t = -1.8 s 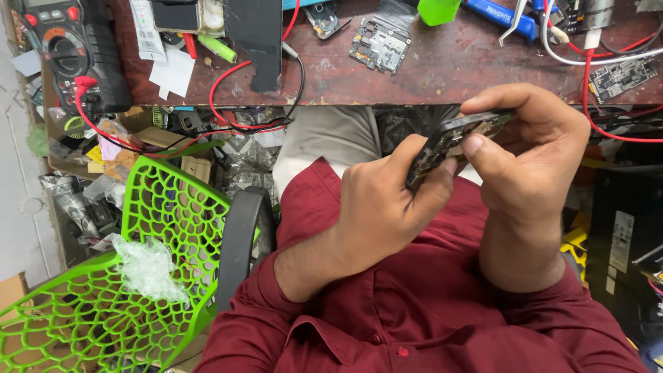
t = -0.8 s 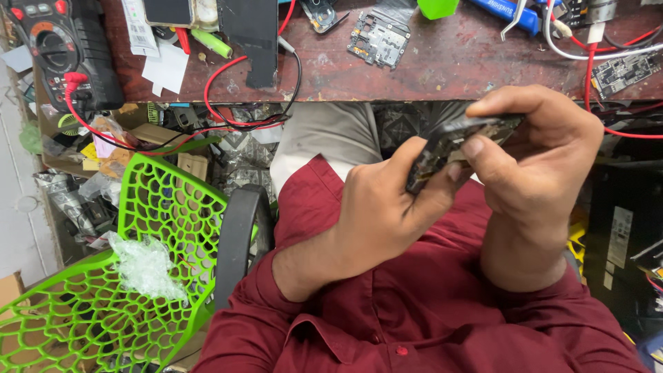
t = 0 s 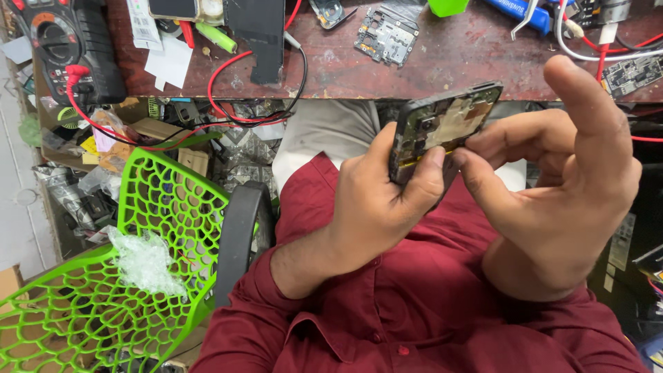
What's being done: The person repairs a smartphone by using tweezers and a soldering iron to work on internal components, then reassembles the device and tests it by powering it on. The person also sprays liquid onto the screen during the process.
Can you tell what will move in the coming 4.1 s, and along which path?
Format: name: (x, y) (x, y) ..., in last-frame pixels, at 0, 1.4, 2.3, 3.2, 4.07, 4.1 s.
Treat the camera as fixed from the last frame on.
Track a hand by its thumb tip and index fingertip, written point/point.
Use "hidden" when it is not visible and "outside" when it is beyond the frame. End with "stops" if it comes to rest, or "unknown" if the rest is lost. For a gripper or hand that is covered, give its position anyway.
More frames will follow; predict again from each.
black iQOO smartphone with open back: (440, 140) (438, 139) (427, 139) (423, 137) (436, 138) (436, 139)
left hand: (439, 154)/(424, 144) (434, 157)/(417, 137) (419, 146)/(416, 126) (417, 136)/(415, 124) (430, 145)/(421, 135) (430, 145)/(421, 134)
right hand: (466, 158)/(560, 80) (464, 141)/(461, 116) (452, 138)/(447, 113) (453, 128)/(441, 97) (447, 121)/(454, 100) (445, 120)/(454, 101)

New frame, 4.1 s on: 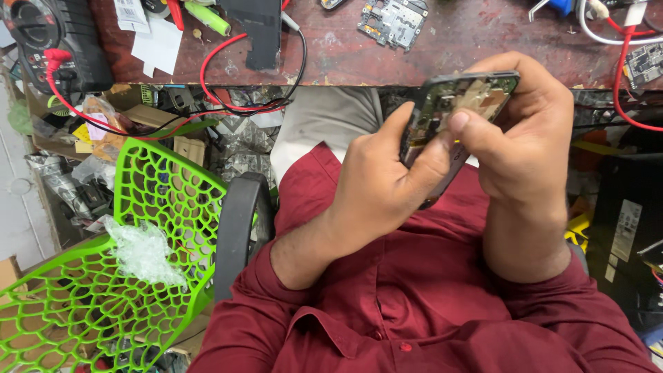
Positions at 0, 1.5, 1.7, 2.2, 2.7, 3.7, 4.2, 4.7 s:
black iQOO smartphone with open back: (452, 133) (446, 128) (405, 108) (436, 147) (412, 187) (390, 183) (396, 184) (394, 178)
left hand: (446, 141)/(435, 127) (437, 131)/(431, 119) (409, 112)/(406, 96) (408, 155)/(359, 75) (380, 200)/(370, 182) (382, 194)/(359, 164) (386, 193)/(362, 164) (387, 190)/(360, 163)
right hand: (462, 113)/(472, 91) (455, 119)/(460, 64) (437, 123)/(467, 34) (468, 168)/(428, 99) (440, 190)/(393, 150) (416, 181)/(413, 176) (416, 182)/(416, 175) (420, 181)/(417, 169)

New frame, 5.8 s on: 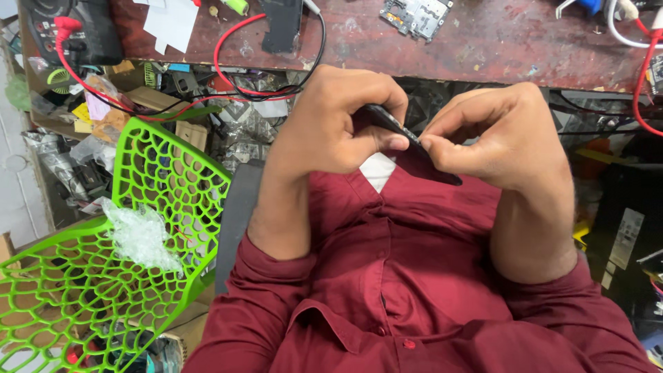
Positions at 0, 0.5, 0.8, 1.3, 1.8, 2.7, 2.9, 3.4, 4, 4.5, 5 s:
black iQOO smartphone with open back: (414, 147) (425, 122) (435, 70) (434, 51) (432, 49) (427, 55) (426, 61) (405, 33) (389, 22) (396, 14) outside
left hand: (402, 143)/(389, 116) (416, 114)/(397, 90) (416, 56)/(397, 40) (421, 32)/(398, 15) (416, 31)/(394, 13) (422, 34)/(403, 17) (420, 37)/(406, 16) outside outside outside outside
right hand: (433, 144)/(433, 138) (446, 117)/(444, 109) (453, 61)/(460, 49) (464, 37)/(462, 23) (458, 38)/(456, 25) (441, 83)/(451, 45) (442, 88)/(448, 58) (428, 71)/(429, 43) (397, 63)/(398, 40) (411, 53)/(412, 50) outside

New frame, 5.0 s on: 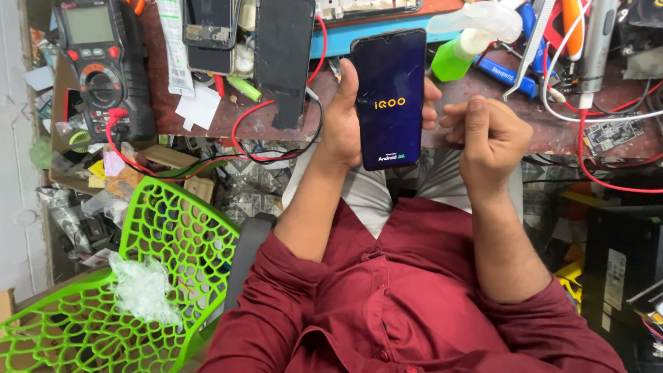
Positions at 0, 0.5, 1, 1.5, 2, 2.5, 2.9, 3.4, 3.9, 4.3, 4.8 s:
black iQOO smartphone with open back: (390, 99) (393, 99) (393, 103) (388, 104) (393, 111) stops
left hand: (337, 62)/(418, 76) (338, 60)/(423, 82) (342, 65)/(423, 79) (341, 65)/(420, 73) (346, 72)/(426, 100) (345, 79)/(424, 82) stops
right hand: (475, 96)/(450, 110) (449, 108)/(452, 138) (407, 144)/(436, 148) (413, 129)/(439, 141) (425, 127)/(436, 149) (474, 107)/(472, 102) (503, 99)/(491, 89) (479, 115)/(498, 68) (472, 126)/(503, 65) (480, 120)/(515, 62) (478, 110)/(506, 62)

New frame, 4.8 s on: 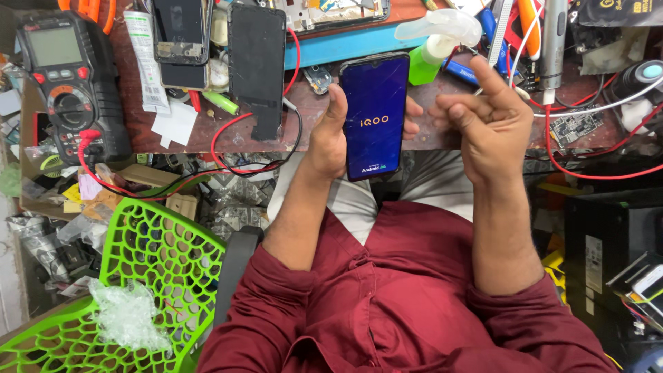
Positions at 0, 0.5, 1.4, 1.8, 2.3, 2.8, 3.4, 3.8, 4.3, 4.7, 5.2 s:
green spray bottle with white trigger: (435, 51) (435, 51) (499, 68) (506, 101) (492, 105) (492, 104) (494, 100) (493, 107) stops
left hand: (327, 88)/(401, 84) (329, 87)/(403, 86) (316, 82)/(398, 86) (316, 83)/(400, 97) (316, 88)/(398, 100) (316, 89)/(397, 103) (317, 88)/(397, 104) (318, 90)/(398, 104) (318, 88)/(399, 102) (317, 89)/(400, 105) (319, 90)/(401, 107)
right hand: (453, 108)/(475, 63) (484, 100)/(474, 98) (552, 48)/(533, 7) (561, 95)/(548, 54) (533, 94)/(526, 57) (526, 96)/(568, 21) (535, 85)/(573, 28) (547, 82)/(555, 40) (557, 81)/(555, 47) (541, 83)/(554, 41) (532, 85)/(555, 46)

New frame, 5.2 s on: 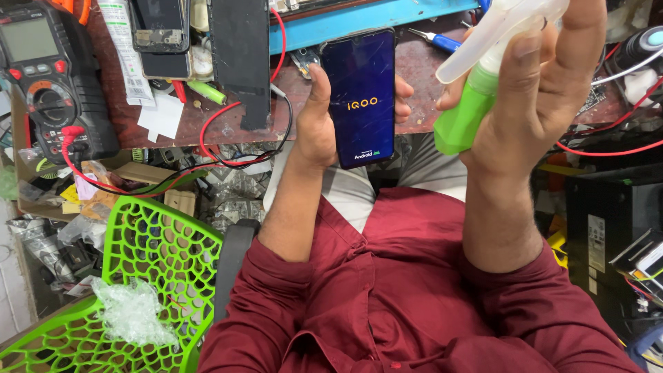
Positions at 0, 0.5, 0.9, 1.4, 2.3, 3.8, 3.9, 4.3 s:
green spray bottle with white trigger: (485, 79) (478, 86) (472, 86) (462, 99) (462, 94) (461, 100) (461, 100) (451, 69)
right hand: (526, 47)/(550, 5) (523, 77)/(535, 20) (477, 74)/(530, 27) (474, 85)/(469, 62) (473, 76)/(494, 56) (482, 83)/(501, 53) (480, 85)/(502, 52) (450, 57)/(484, 25)

